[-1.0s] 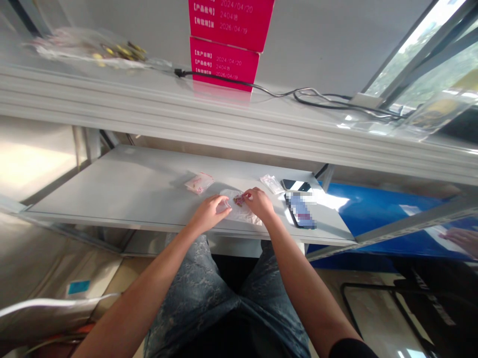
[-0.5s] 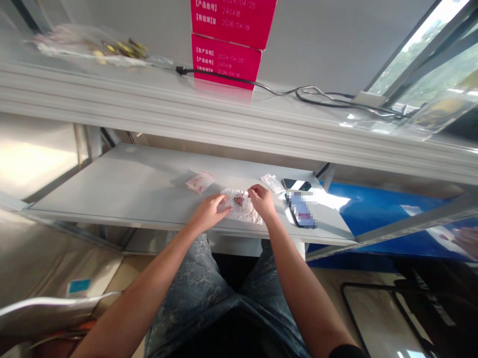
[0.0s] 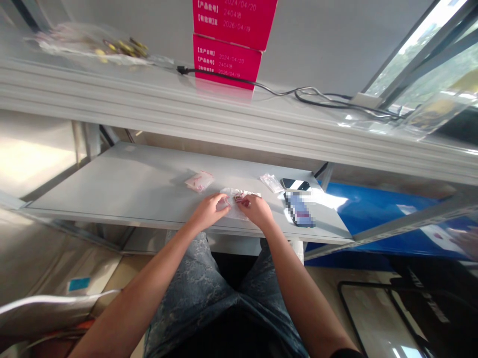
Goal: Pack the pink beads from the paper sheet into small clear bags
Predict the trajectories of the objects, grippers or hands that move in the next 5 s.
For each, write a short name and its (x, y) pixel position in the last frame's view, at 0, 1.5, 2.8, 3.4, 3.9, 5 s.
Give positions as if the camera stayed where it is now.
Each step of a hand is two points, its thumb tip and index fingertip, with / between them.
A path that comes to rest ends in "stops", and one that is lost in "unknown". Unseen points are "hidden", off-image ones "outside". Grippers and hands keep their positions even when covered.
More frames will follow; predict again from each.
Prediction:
small clear plastic bag: (223, 203) (223, 203) (207, 197) (214, 200) (215, 199) (219, 197)
left hand: (229, 207)/(231, 199) (231, 207)/(231, 199) (201, 182)/(217, 187) (218, 192)/(221, 191) (214, 189)/(220, 189) (221, 198)/(223, 192)
right hand: (241, 204)/(242, 206) (238, 197)/(234, 200) (245, 205)/(243, 200) (246, 204)/(245, 202) (248, 204)/(245, 203) (233, 185)/(230, 185)

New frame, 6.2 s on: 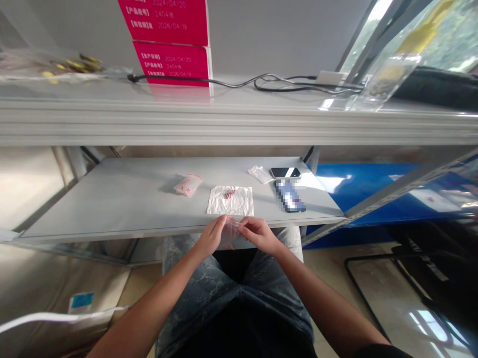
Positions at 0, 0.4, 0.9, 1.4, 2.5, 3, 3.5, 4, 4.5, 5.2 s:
small clear plastic bag: (230, 232) (234, 232) (237, 241) (235, 248) (236, 240) (239, 235) (238, 236) (236, 244) (235, 241) (235, 239)
left hand: (227, 216)/(235, 222) (237, 227)/(239, 225) (239, 233)/(237, 235) (235, 241)/(235, 243) (233, 234)/(232, 236) (233, 232)/(233, 233) (234, 232)/(233, 234) (235, 234)/(236, 234) (233, 230)/(232, 232) (232, 231)/(230, 231)
right hand: (239, 228)/(241, 233) (241, 227)/(241, 232) (240, 233)/(240, 235) (238, 240)/(238, 240) (241, 235)/(241, 236) (250, 220)/(251, 223) (248, 218)/(249, 222) (236, 237)/(235, 236) (241, 230)/(240, 233) (243, 231)/(242, 232)

